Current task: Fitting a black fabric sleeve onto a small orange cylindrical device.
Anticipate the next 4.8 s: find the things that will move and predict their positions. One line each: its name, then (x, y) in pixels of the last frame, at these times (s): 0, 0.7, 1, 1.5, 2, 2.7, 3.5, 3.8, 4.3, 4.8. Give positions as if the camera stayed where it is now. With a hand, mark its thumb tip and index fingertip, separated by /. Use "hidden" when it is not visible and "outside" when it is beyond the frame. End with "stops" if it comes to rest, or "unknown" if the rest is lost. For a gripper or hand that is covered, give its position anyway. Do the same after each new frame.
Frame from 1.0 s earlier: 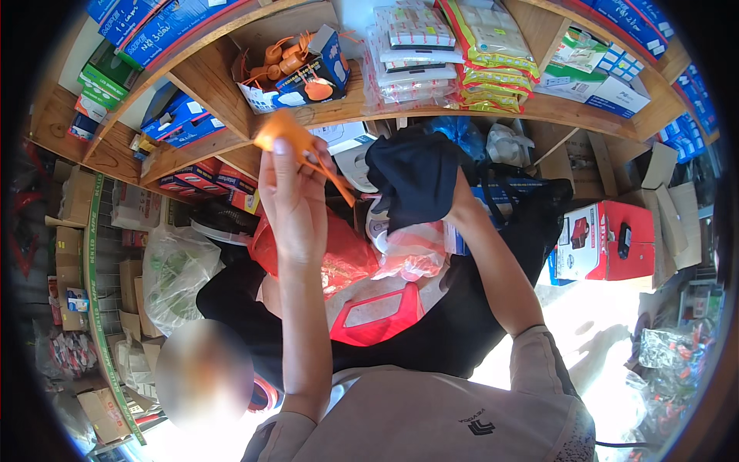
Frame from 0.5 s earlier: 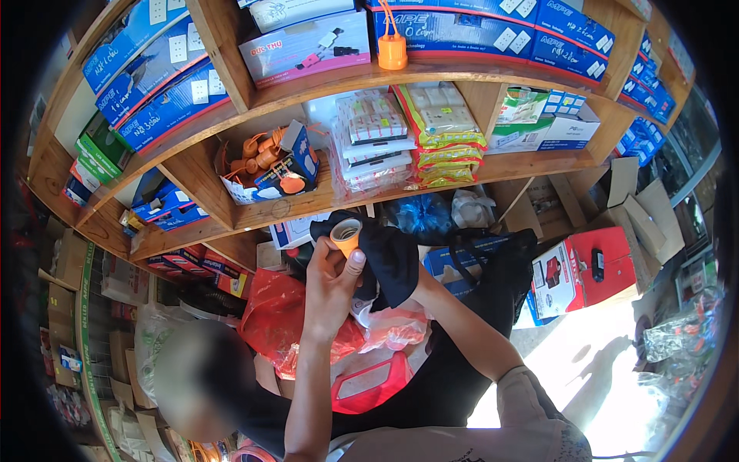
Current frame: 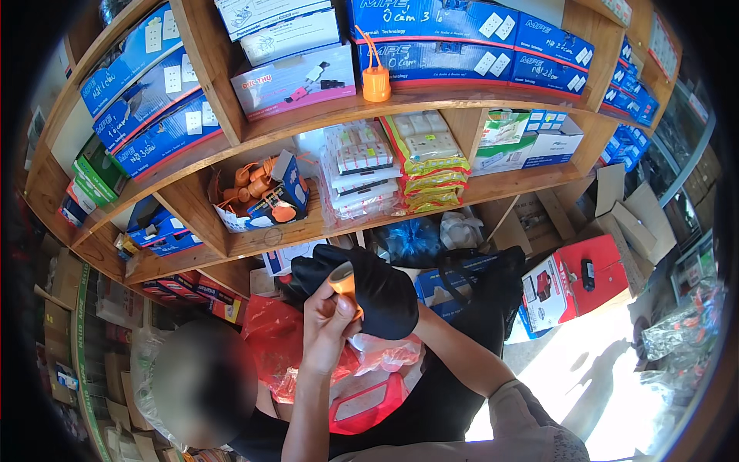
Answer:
orange plastic lamp socket: (344, 285) (327, 284) (332, 277) (323, 271) (330, 254) (327, 277) (315, 281) (311, 279) (320, 286) (312, 288)
black fabric sleeve: (375, 295) (399, 260) (389, 257) (376, 273) (375, 268) (371, 277) (361, 278) (359, 279) (367, 278) (362, 284)
left hand: (350, 296)/(355, 268) (326, 289)/(324, 284) (335, 279)/(328, 281) (313, 270)/(328, 279) (343, 266)/(322, 243) (319, 277)/(335, 296) (306, 264)/(323, 283) (324, 278)/(312, 268) (325, 296)/(307, 273) (333, 300)/(310, 279)
right hand: (345, 298)/(344, 265) (380, 261)/(382, 260) (379, 261)/(381, 256) (348, 282)/(329, 262) (350, 285)/(343, 267) (344, 287)/(341, 273) (343, 292)/(337, 281) (340, 297)/(330, 286) (347, 296)/(345, 283) (341, 295)/(342, 288)

